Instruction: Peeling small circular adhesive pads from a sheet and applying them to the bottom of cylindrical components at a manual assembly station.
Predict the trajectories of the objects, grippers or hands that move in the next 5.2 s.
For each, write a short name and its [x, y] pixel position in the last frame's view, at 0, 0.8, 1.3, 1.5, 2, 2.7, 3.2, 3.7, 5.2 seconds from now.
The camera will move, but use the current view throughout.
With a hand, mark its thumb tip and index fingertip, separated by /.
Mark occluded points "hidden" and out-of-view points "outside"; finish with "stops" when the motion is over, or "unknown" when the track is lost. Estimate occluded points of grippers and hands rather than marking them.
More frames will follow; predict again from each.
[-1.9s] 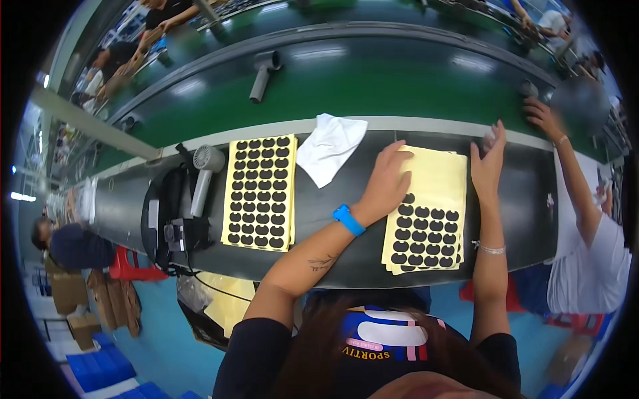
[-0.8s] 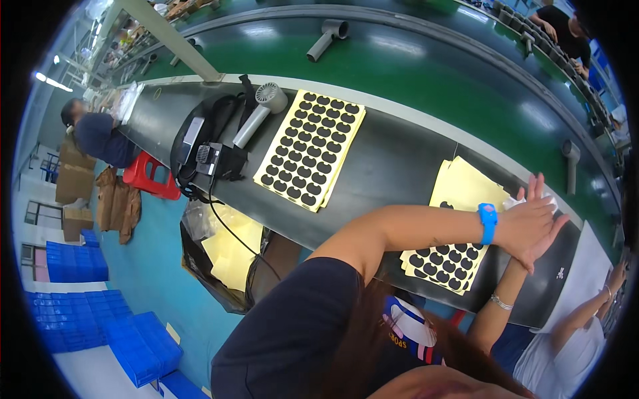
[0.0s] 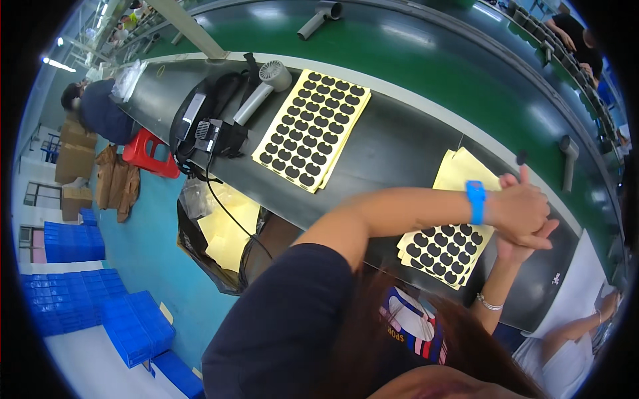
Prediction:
white cloth: [491, 190] [430, 165] [428, 159] [424, 160] [422, 163] [413, 153] stops
grey hair dryer housing: [265, 87] [265, 87] [265, 87] [265, 87] [265, 87] [270, 75] [278, 73] [277, 76] [269, 82]
black round adhesive pad: [521, 158] hidden hidden hidden hidden [509, 234] [508, 235] [501, 215] [512, 234]
left hand: [540, 240]/[526, 221] [437, 149]/[434, 112] [436, 158]/[442, 132] [425, 150]/[431, 130] [410, 134]/[411, 114] [266, 93]/[239, 74] [288, 87]/[269, 70] [264, 89]/[266, 75] [465, 117]/[469, 90]
right hand: [550, 236]/[547, 205] [554, 359]/[586, 302] [547, 346]/[554, 342] [514, 341]/[530, 315] [507, 295]/[520, 258] [502, 271]/[513, 246] [502, 270]/[512, 245] [499, 251]/[506, 225] [498, 245]/[518, 234]

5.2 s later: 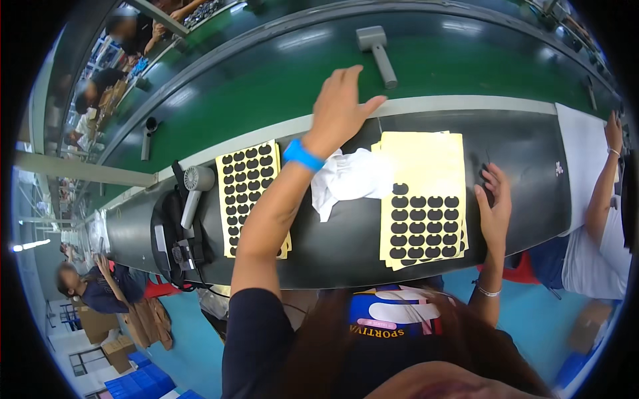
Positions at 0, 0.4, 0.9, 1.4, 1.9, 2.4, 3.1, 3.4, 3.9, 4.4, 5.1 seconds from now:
grey hair dryer housing: [377, 50] [373, 49] [371, 124] [422, 168] [422, 174] [425, 177] [424, 173] [424, 172] [422, 171] [422, 168] [421, 165]
black round adhesive pad: [486, 169] [479, 174] [476, 169] [492, 175] [464, 228] [441, 217] stops
left hand: [369, 103]/[356, 75] [358, 55]/[346, 32] [375, 129]/[371, 93] [412, 193]/[434, 175] [412, 202]/[429, 185] [427, 228]/[437, 189] [426, 227]/[437, 191] [424, 224]/[436, 192] stops
right hand: [480, 188]/[491, 164] [481, 188]/[485, 175] [483, 183]/[485, 172] [494, 190]/[497, 180] [470, 236]/[480, 227] [454, 219]/[480, 190] [453, 220]/[479, 191] [452, 220]/[478, 193] [452, 220]/[476, 195] [452, 219]/[475, 195] [454, 215]/[478, 194]

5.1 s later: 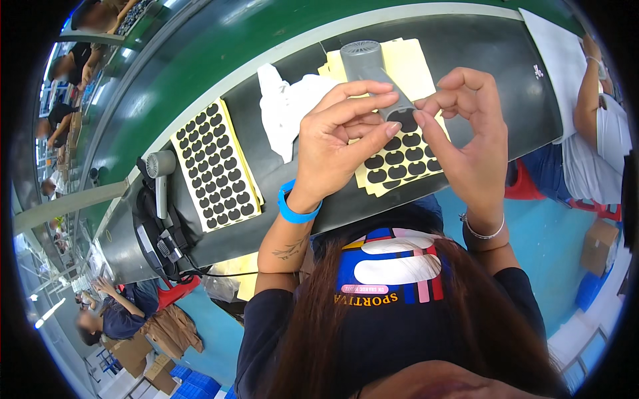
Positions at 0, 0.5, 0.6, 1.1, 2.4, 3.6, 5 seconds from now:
white cloth: [287, 106] [287, 106] [287, 106] [287, 106] [287, 106] [287, 106] [278, 117]
grey hair dryer housing: [372, 76] [347, 59] [320, 32] outside [151, 78] stops
grey hair dryer housing: outside outside outside outside outside [327, 120] [183, 167]
black round adhesive pad: [403, 120] [346, 71] [326, 30] outside hidden hidden hidden
black round adhesive pad: [360, 107] [360, 107] [360, 107] [361, 107] [377, 95] [359, 135] hidden
left hand: [391, 132]/[393, 97] [345, 78]/[343, 50] [326, 37]/[324, 17] [303, 1]/outside outside [379, 185]/[356, 113] [168, 216]/[163, 185]
right hand: [422, 115]/[444, 83] [389, 110]/[394, 79] [396, 101]/[396, 79] [370, 108]/[369, 98] [391, 100]/[391, 96] [377, 140]/[390, 106] [313, 117]/[293, 77]

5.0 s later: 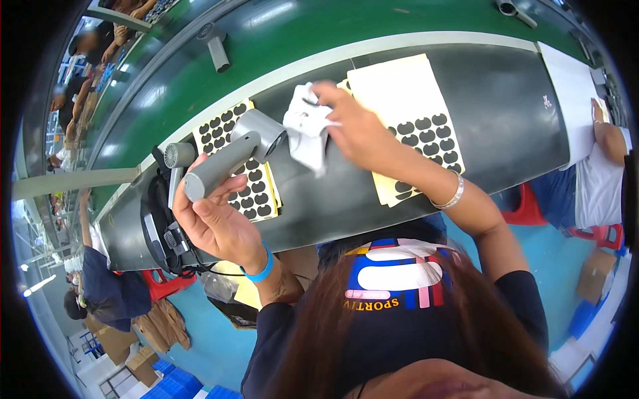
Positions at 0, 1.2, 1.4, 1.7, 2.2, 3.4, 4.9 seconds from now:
white cloth: [310, 123] [386, 88] stops
grey hair dryer housing: [238, 150] [402, 129] [403, 127] [406, 126] [405, 126] [405, 124] outside
left hand: [192, 201]/[188, 172] [411, 171]/[419, 138] [412, 170]/[422, 139] [414, 169]/[424, 141] [415, 170]/[425, 142] [406, 170]/[413, 140] [324, 105]/[327, 88]
right hand: [337, 128]/[325, 88] [441, 164]/[464, 121] [444, 164]/[466, 123] [445, 164]/[469, 124] [446, 166]/[469, 125] [465, 146]/[490, 108] [438, 99]/[435, 84]

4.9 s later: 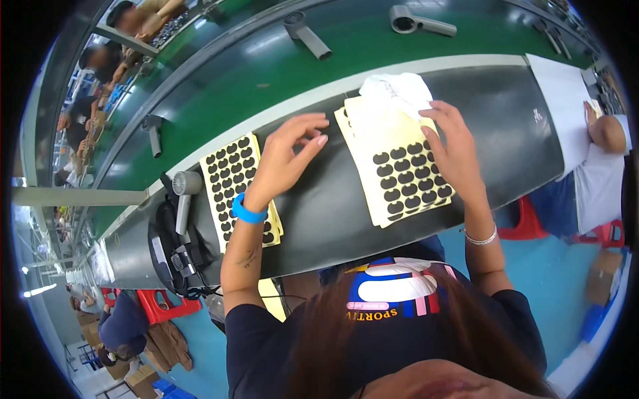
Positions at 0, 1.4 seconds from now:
left hand: [324, 139]/[327, 123] [439, 179]/[423, 126]
right hand: [430, 128]/[427, 113] [449, 146]/[451, 144]

